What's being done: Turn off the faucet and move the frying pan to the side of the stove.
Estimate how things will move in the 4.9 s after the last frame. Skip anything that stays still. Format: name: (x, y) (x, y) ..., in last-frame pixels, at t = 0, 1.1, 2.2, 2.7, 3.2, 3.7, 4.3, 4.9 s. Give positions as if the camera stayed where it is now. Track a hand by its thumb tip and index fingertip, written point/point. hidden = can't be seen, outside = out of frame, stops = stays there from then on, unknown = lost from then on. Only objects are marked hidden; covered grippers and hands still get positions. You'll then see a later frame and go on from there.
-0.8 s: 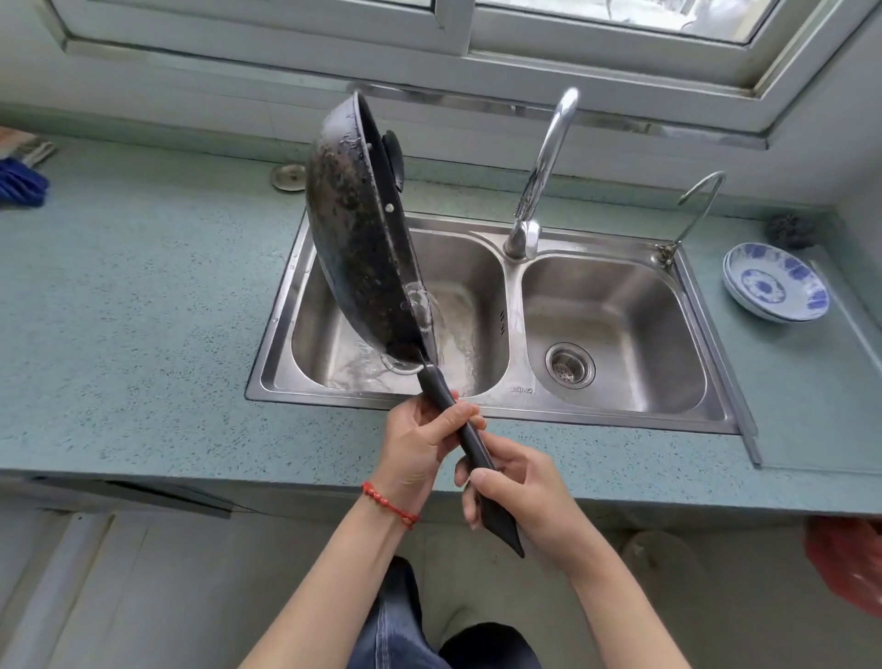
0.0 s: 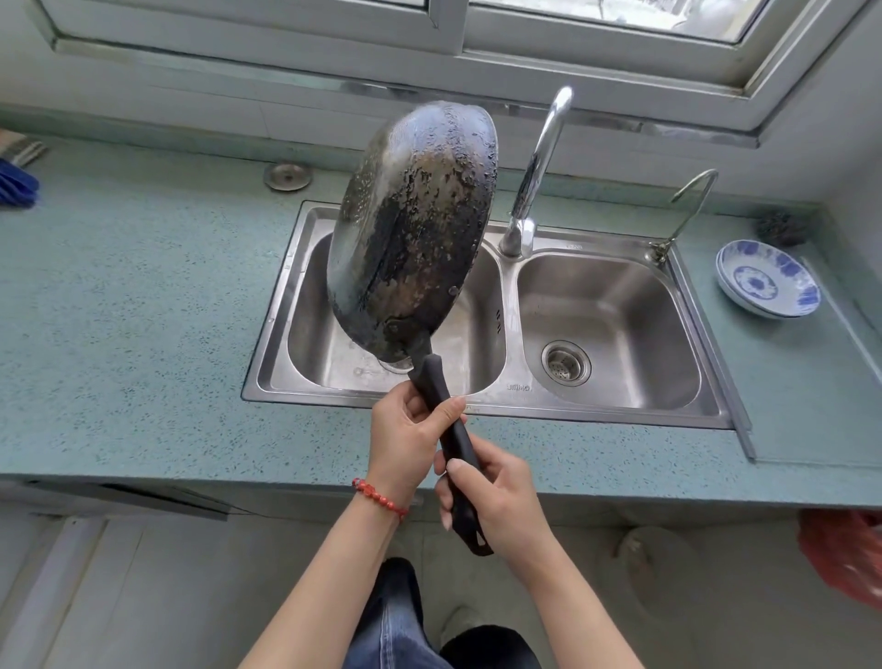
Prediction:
black frying pan: (411, 241) (398, 243) (384, 256) (361, 244) (349, 272) (214, 423) hidden hidden
left hand: (460, 392)/(446, 398) (460, 397)/(452, 399) (453, 383)/(466, 387) (419, 362)/(439, 364) (429, 375)/(451, 371) (366, 475)/(383, 461) outside unknown
right hand: (447, 463)/(439, 468) (447, 458)/(442, 462) (429, 441)/(451, 403) (404, 413)/(394, 412) (441, 431)/(436, 443) (419, 546)/(419, 563) outside unknown

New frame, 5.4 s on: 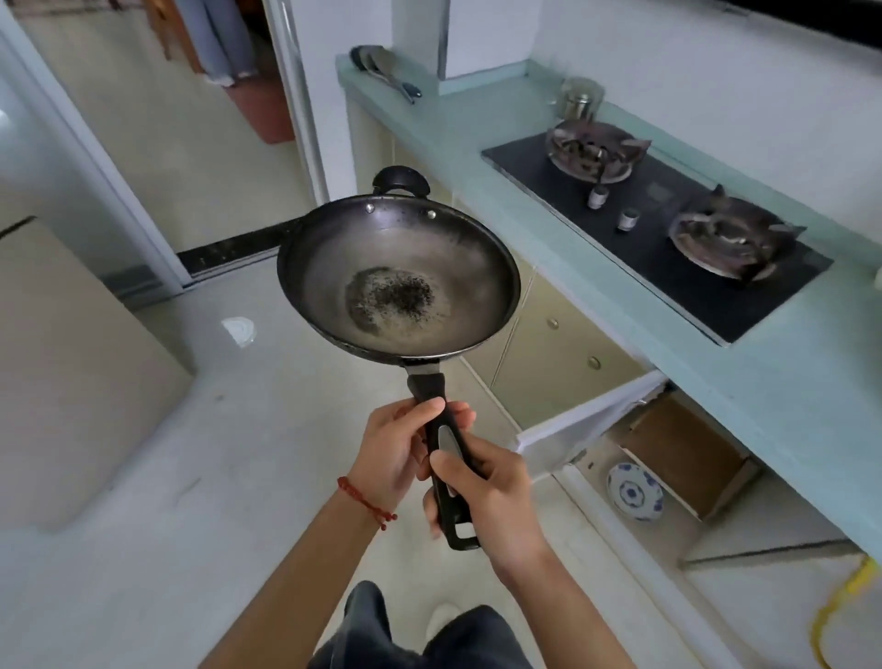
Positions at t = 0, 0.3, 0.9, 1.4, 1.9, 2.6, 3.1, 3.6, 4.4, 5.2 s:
black frying pan: (398, 287) (322, 240) (231, 124) (273, 85) (342, 36) (422, 27) (454, 45) (474, 53) (487, 63) (484, 59)
left hand: (442, 401)/(465, 409) (381, 334)/(402, 334) (270, 200)/(281, 201) (300, 144)/(312, 148) (355, 94)/(365, 98) (407, 76)/(408, 68) (437, 90)/(439, 82) (459, 99)/(463, 98) (482, 111)/(479, 123) (493, 109)/(490, 111)
right hand: (431, 452)/(430, 464) (378, 367)/(375, 378) (255, 209)/(252, 220) (289, 146)/(288, 157) (343, 93)/(340, 100) (387, 70)/(380, 75) (418, 83)/(414, 89) (444, 91)/(440, 96) (470, 105)/(469, 107) (484, 105)/(483, 103)

